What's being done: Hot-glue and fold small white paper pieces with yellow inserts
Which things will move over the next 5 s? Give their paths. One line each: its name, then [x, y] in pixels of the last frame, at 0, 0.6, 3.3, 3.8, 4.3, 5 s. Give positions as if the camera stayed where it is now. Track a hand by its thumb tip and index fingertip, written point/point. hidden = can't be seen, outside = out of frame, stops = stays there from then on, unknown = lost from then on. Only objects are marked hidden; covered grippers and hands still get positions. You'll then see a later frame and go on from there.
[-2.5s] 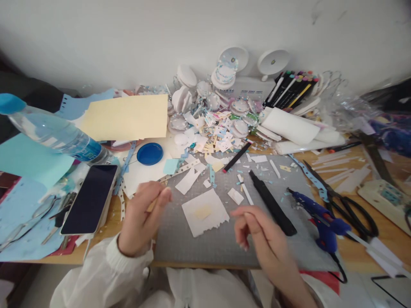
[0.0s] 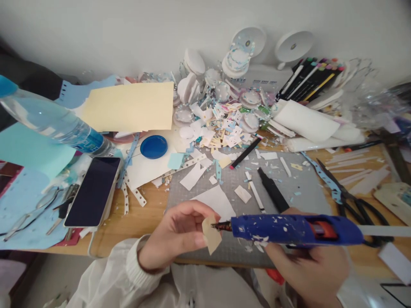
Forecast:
small yellow paper rectangle: [211, 234] [214, 235] [218, 237] [189, 210] [170, 220] [154, 278]
blue hot glue gun: [295, 231] hidden [308, 258] [361, 218] [352, 216] [341, 214]
white paper sheet with ragged edge: [215, 204] [215, 204] [215, 204] [215, 204] [215, 204] [215, 239]
left hand: [207, 242]/[218, 221] [210, 243]/[219, 222] [211, 240]/[219, 221] [185, 206]/[189, 197] [163, 211]/[165, 199] [156, 261]/[157, 240]

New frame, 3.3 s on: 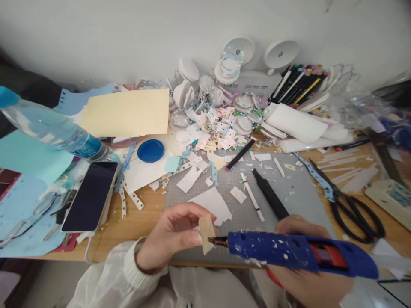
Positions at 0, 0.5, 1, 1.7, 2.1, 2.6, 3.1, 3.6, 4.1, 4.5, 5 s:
small yellow paper rectangle: [207, 234] [182, 208] [163, 210] [153, 254] [185, 250] [208, 253] [223, 232] [207, 227] [205, 224] stops
blue hot glue gun: [299, 254] [351, 214] [343, 213] [334, 212] stops
white paper sheet with ragged edge: [213, 206] [213, 206] [213, 206] [210, 230] [213, 233] [213, 233] [212, 239] [210, 239] stops
left hand: [203, 238]/[211, 221] [180, 207]/[184, 199] [159, 212]/[161, 201] [152, 262]/[153, 242] [187, 256]/[191, 240] [209, 255]/[212, 232] [200, 267]/[199, 242] [189, 251]/[198, 239] [186, 247]/[197, 238] stops
right hand: [264, 233]/[280, 241] [321, 222]/[334, 225] unknown

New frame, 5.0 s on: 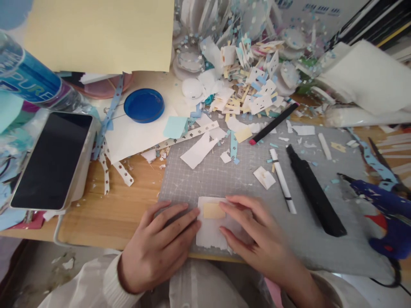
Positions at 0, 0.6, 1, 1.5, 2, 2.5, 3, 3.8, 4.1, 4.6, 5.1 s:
small yellow paper rectangle: [213, 210] [210, 210] [209, 209] [213, 219] [213, 219] [221, 192] [225, 207] hidden hidden [224, 214] [225, 211]
white paper sheet with ragged edge: [215, 228] [221, 218] [220, 217] [224, 223] [220, 224] [226, 204] [228, 215] [223, 219] [223, 222] [218, 213] [219, 213]
left hand: [186, 236]/[202, 225] [188, 240]/[204, 228] [188, 239]/[204, 228] [193, 247]/[206, 235] [196, 237]/[210, 221] [235, 205]/[223, 198] [232, 199]/[230, 198] [228, 203]/[232, 207] [229, 206]/[232, 212] [232, 207]/[232, 204] [230, 204]/[230, 204]
right hand: [227, 228]/[219, 206] [211, 242]/[207, 216] [212, 247]/[206, 217] [334, 279]/[324, 287] [237, 204]/[238, 211] [243, 192]/[241, 188] [239, 198]/[239, 202] [239, 203]/[239, 208] [241, 209]/[237, 214] [249, 218]/[244, 221] [242, 208]/[245, 212]

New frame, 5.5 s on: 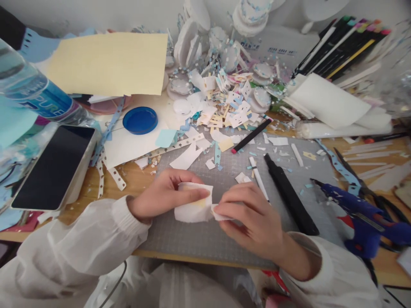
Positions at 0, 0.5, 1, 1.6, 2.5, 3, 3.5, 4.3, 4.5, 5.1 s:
small yellow paper rectangle: [201, 203] [200, 203] [201, 193] [200, 189] [199, 195] [199, 204] [186, 169] [176, 217] [178, 221] [187, 216]
white paper sheet with ragged edge: [195, 206] [198, 212] [199, 208] [195, 201] [202, 204] [202, 216] [196, 180] [189, 231] [188, 231] [203, 246]
long torn white paper strip: hidden hidden hidden [233, 211] [241, 203] [235, 195] [273, 232] [239, 152] stops
left hand: [208, 193]/[206, 197] [207, 194]/[207, 191] [208, 199]/[206, 195] [208, 191]/[202, 191] [207, 192]/[203, 189] [208, 201]/[208, 196] [193, 161]/[194, 163] [180, 226]/[185, 209] [179, 230]/[182, 213] [200, 246]/[201, 234]
right hand: [222, 213]/[215, 215] [216, 205]/[221, 200] [215, 208]/[220, 208] [218, 214]/[217, 203] [225, 202]/[229, 197] [233, 208]/[227, 201] [273, 242]/[265, 250] [263, 139]/[278, 111] [284, 191]/[286, 158] [210, 230]/[210, 237]

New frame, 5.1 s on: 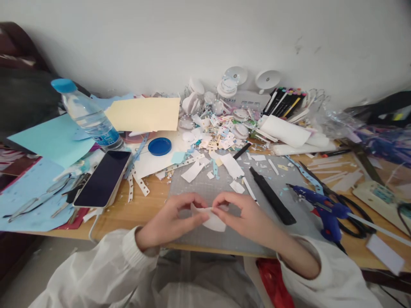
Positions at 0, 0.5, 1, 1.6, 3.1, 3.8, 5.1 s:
white paper sheet with ragged edge: [211, 219] [212, 203] [210, 206] [207, 203] [208, 204] [209, 202] [207, 200]
left hand: [209, 216]/[209, 212] [214, 190]/[213, 195] [211, 196]/[212, 200] [215, 193]/[213, 196] [212, 199]/[212, 202] [213, 193]/[212, 199] [213, 192]/[211, 198]
right hand: [215, 209]/[215, 214] [217, 191]/[216, 194] [216, 196]/[215, 200] [219, 195]/[217, 197] [218, 199]/[218, 199] [221, 200]/[216, 199] [221, 200]/[218, 198]

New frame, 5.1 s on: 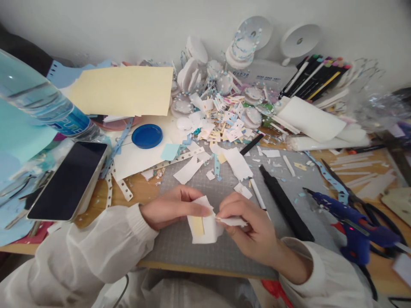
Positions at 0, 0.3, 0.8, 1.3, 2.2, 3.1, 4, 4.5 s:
small yellow paper rectangle: [198, 226] [195, 227] [194, 231] [191, 229] [199, 228] [190, 230] [190, 244] [190, 259]
white paper sheet with ragged edge: [204, 222] [200, 223] [197, 227] [196, 225] [202, 222] [194, 236] [191, 265] [191, 265]
small torn white paper scrap: [232, 222] [222, 208] [222, 212] [221, 211] [234, 205] hidden [257, 299] hidden
left hand: [213, 214]/[209, 216] [212, 223]/[211, 218] [213, 225]/[210, 224] [212, 221]/[209, 220] [212, 221]/[212, 209] [197, 233]/[205, 209] outside/[245, 285] [184, 187]/[178, 185]
right hand: [223, 222]/[219, 222] [219, 216]/[219, 215] [214, 222]/[217, 222] [216, 219]/[214, 219] [223, 209]/[221, 211] [250, 186]/[245, 168] [282, 270]/[261, 264] [253, 265]/[241, 251]

